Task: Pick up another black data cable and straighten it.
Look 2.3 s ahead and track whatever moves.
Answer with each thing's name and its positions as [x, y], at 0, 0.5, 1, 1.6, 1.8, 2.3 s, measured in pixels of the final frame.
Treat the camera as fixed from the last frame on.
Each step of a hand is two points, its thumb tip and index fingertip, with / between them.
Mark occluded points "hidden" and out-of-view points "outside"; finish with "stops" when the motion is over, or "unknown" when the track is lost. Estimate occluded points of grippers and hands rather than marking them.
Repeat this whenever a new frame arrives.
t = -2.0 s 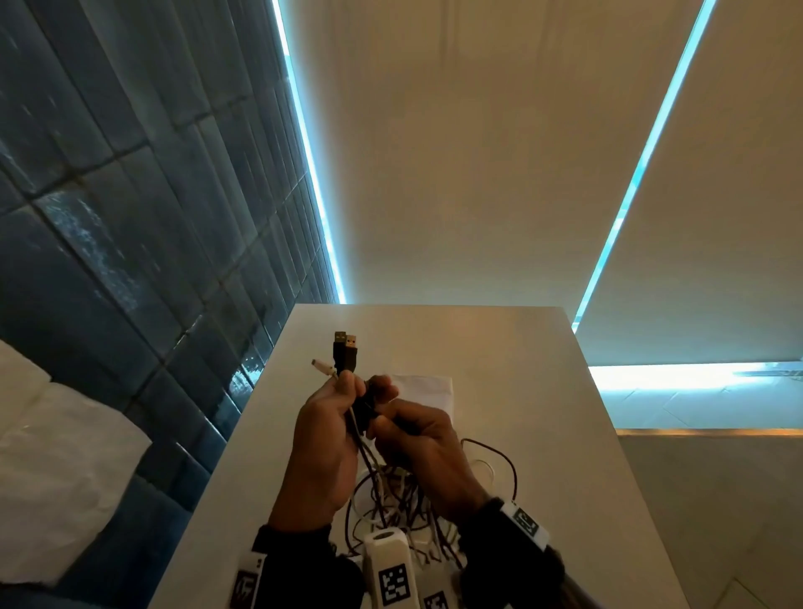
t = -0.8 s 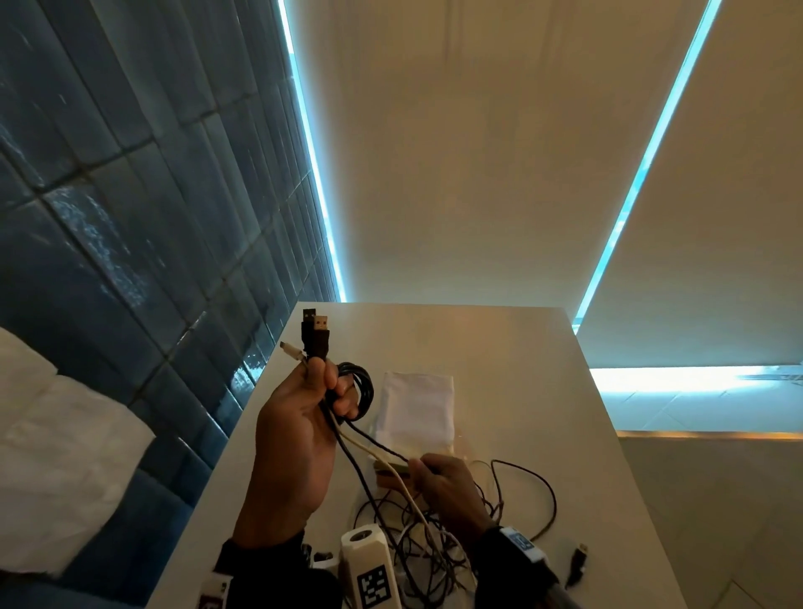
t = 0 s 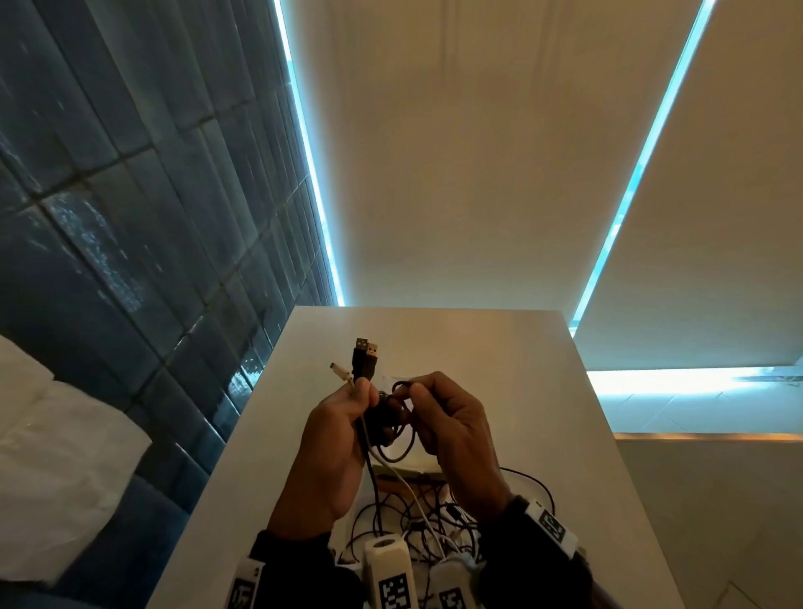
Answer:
bundle of black and white USB cables: [371, 407] [365, 392] [390, 378] [425, 375] [407, 382] [422, 379]
left hand: [359, 380]/[378, 402] [349, 365]/[364, 386] [374, 351]/[392, 371] [413, 351]/[430, 373] [395, 355]/[417, 375] [409, 353]/[440, 374]
right hand: [418, 387]/[403, 399] [568, 496]/[574, 519] [602, 528]/[626, 584] [425, 425]/[416, 419] [452, 417]/[447, 428] [434, 413]/[432, 418]

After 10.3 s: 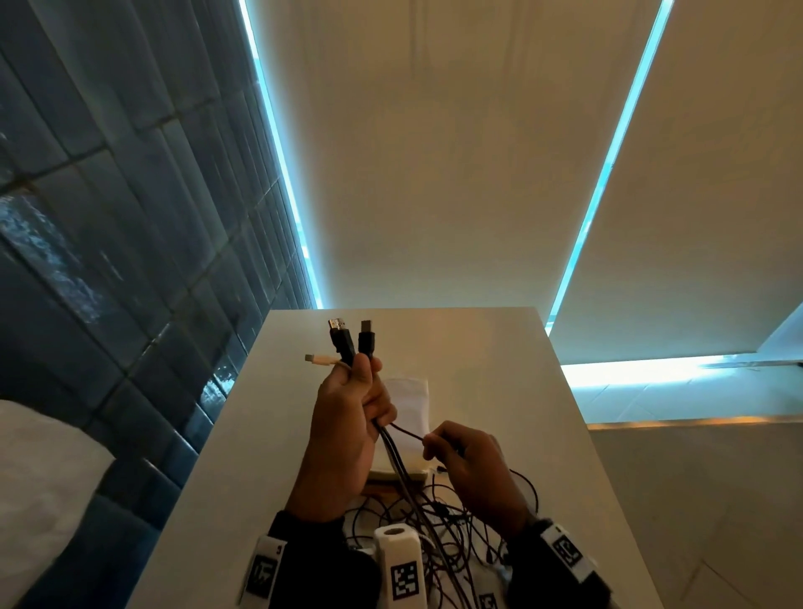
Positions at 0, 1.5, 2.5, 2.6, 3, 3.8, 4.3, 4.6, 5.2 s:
bundle of black and white USB cables: [361, 392] [356, 385] [348, 404] [353, 407] [347, 395] [332, 393] [333, 400] [339, 396] [329, 393]
black data cable: [417, 437] [402, 421] [402, 401] [397, 397] [385, 402] [371, 408] [367, 394] stops
left hand: [362, 356]/[382, 369] [350, 349]/[365, 372] [347, 368]/[364, 388] [353, 371]/[371, 389] [339, 359]/[356, 375] [330, 359]/[341, 381] [329, 363]/[348, 383] [330, 360]/[349, 375] [322, 357]/[337, 377]
right hand: [423, 437]/[424, 457] [422, 434]/[418, 454] [441, 395]/[432, 408] [425, 383]/[418, 397] [398, 435]/[396, 447] [414, 462]/[417, 482] [408, 383]/[401, 393] [383, 406]/[378, 418] [396, 444]/[394, 468]

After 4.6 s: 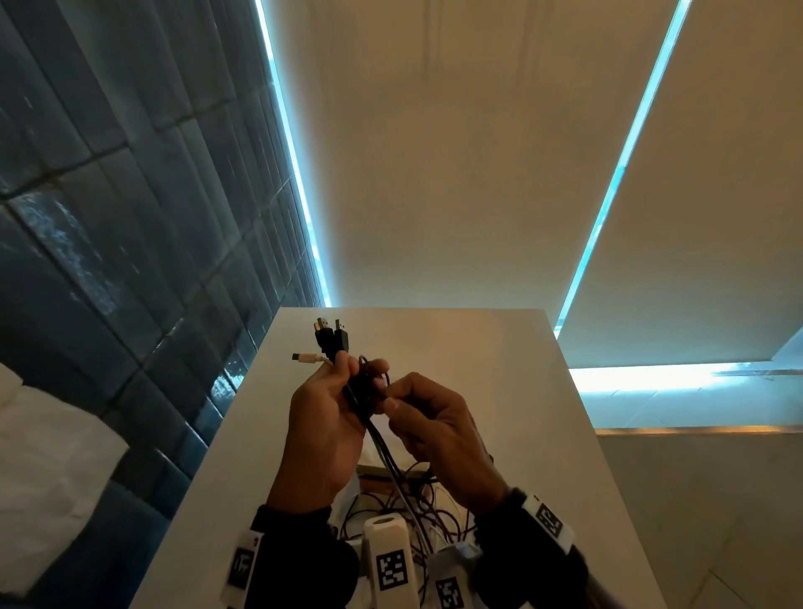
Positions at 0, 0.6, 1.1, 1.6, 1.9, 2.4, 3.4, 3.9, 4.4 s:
bundle of black and white USB cables: [349, 389] [339, 386] [338, 385] [343, 389] [347, 390] [346, 392] [334, 397] [341, 394] [329, 389]
black data cable: [374, 389] [377, 393] [379, 393] [377, 383] [369, 387] [380, 394] [366, 407] [372, 389] [367, 390]
left hand: [341, 353]/[359, 368] [333, 350]/[347, 370] [333, 351]/[345, 373] [337, 352]/[354, 372] [340, 355]/[358, 370] [345, 357]/[358, 378] [333, 363]/[344, 383] [333, 359]/[352, 375] [322, 354]/[336, 373]
right hand: [392, 399]/[386, 411] [403, 439]/[401, 462] [416, 453]/[415, 469] [409, 374]/[403, 383] [386, 397]/[384, 410] [386, 432]/[384, 454] [426, 412]/[421, 424] [371, 426]/[371, 434] [394, 441]/[390, 460]

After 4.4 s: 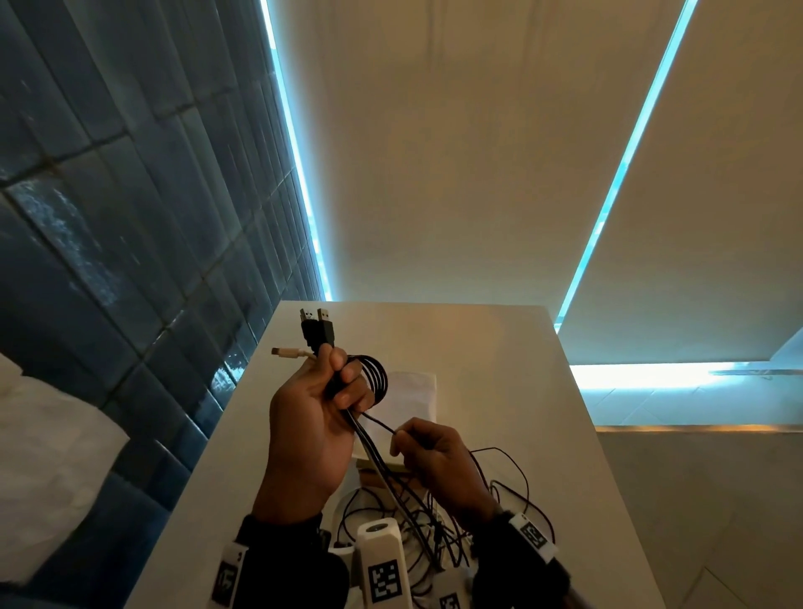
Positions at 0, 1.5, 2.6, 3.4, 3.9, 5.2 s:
left hand: [328, 346]/[342, 366] [333, 349]/[345, 366] [342, 363]/[356, 381] [337, 347]/[349, 370] [332, 353]/[342, 374] [327, 349]/[342, 372]
right hand: [398, 435]/[393, 454] [378, 419]/[375, 433] [418, 389]/[411, 402] [383, 432]/[378, 446] [397, 462]/[394, 475] [391, 424]/[389, 448]

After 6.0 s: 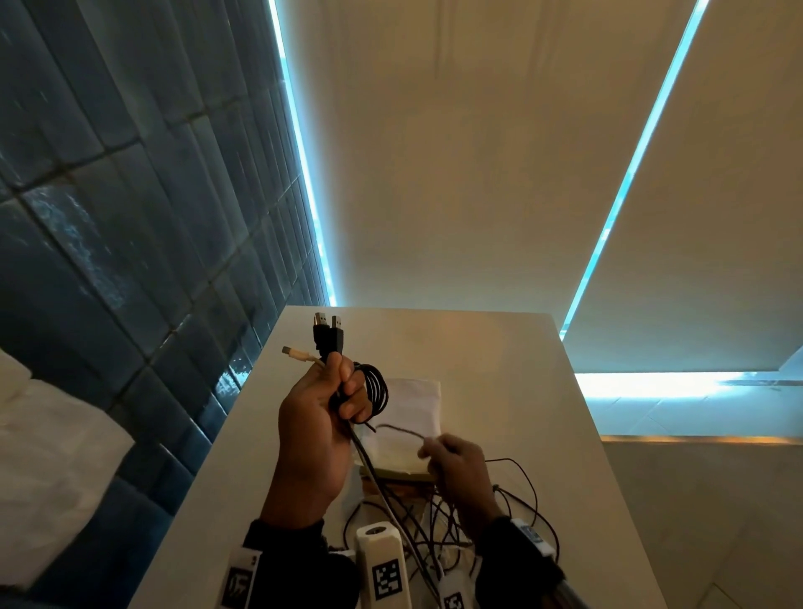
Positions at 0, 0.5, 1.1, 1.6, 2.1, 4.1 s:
right hand: [426, 442]/[419, 460] [374, 404]/[376, 426] [396, 454]/[398, 469] [410, 470]/[412, 490] [414, 384]/[411, 397] unknown

